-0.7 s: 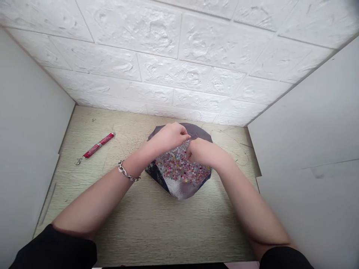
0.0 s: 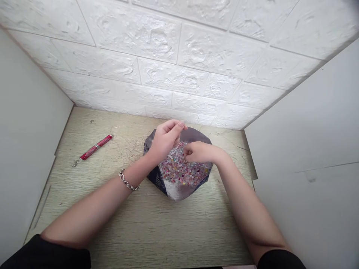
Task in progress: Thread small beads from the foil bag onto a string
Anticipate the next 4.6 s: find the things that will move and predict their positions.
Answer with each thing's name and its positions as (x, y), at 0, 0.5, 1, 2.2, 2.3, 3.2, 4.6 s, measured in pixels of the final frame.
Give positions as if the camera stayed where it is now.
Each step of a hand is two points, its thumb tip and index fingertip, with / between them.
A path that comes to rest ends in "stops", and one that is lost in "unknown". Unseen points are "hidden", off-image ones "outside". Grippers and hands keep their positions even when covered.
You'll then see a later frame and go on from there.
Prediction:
thin beading string with needle: (185, 126) (185, 139) stops
left hand: (184, 123)/(186, 131) (187, 139)/(183, 147) stops
right hand: (190, 159)/(190, 162) (191, 142)/(189, 143) (188, 142)/(187, 140) (187, 145)/(188, 140) stops

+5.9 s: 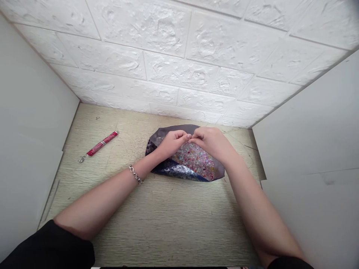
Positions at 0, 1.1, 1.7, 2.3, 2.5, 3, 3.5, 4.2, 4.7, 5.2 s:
thin beading string with needle: (190, 138) (233, 117) (294, 91) (193, 139) stops
left hand: (192, 136)/(185, 144) (182, 125)/(194, 141) (178, 123)/(196, 137) (191, 136)/(195, 139) (195, 139)/(195, 143) (193, 137)/(190, 143) stops
right hand: (192, 140)/(196, 144) (241, 103)/(239, 108) (310, 89)/(296, 90) (199, 142)/(196, 147) (195, 140)/(194, 146) (200, 142)/(197, 146) (201, 146)/(199, 150) (198, 136)/(194, 136) (196, 138)/(193, 139) (196, 138)/(193, 139)

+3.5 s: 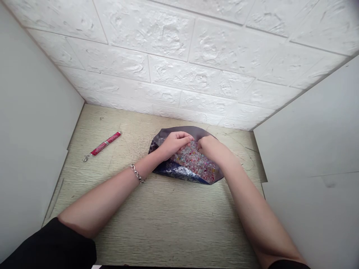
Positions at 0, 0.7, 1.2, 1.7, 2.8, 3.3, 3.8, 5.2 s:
right hand: (203, 147)/(201, 151) (200, 137)/(196, 137) (198, 139)/(195, 140) (198, 139)/(195, 140) (195, 137)/(193, 140) stops

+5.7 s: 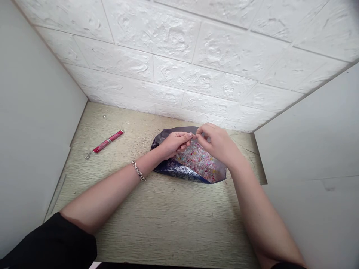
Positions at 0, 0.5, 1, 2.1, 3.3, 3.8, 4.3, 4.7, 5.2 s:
thin beading string with needle: (195, 135) (193, 135) (193, 135) (310, 112) (196, 140) (197, 145) (198, 153) (198, 151) (198, 148)
left hand: (194, 134)/(191, 143) (194, 135)/(189, 145) (193, 135)/(189, 145) (184, 130)/(191, 136) (196, 140)/(196, 141) (196, 146)/(195, 148) (199, 154)/(198, 157) (198, 153)/(199, 156) (198, 150)/(200, 154)
right hand: (199, 136)/(197, 139) (195, 138)/(191, 139) (196, 136)/(195, 139) (347, 99)/(336, 97) unknown

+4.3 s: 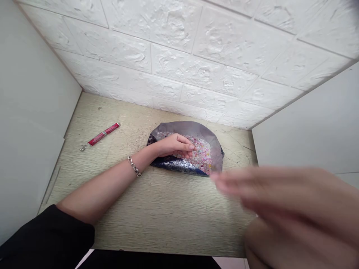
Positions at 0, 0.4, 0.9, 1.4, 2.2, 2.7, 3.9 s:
thin beading string with needle: (194, 148) (195, 146) (194, 143) (193, 139) (196, 145) stops
left hand: (195, 149)/(194, 152) (195, 148)/(195, 151) (194, 144)/(196, 148) (193, 139)/(195, 144) (195, 146)/(198, 151) stops
right hand: (232, 174)/(214, 169) (210, 156)/(205, 159) (209, 162)/(204, 163) (205, 150)/(202, 153) (202, 144)/(199, 142) (200, 145)/(195, 143) (199, 146)/(195, 143)

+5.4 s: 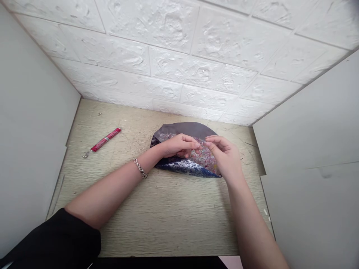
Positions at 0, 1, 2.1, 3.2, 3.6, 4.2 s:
right hand: (207, 143)/(206, 142) (213, 150)/(207, 149) (209, 146)/(206, 147) (204, 143)/(205, 141) (204, 142)/(205, 141) (201, 144)/(202, 142)

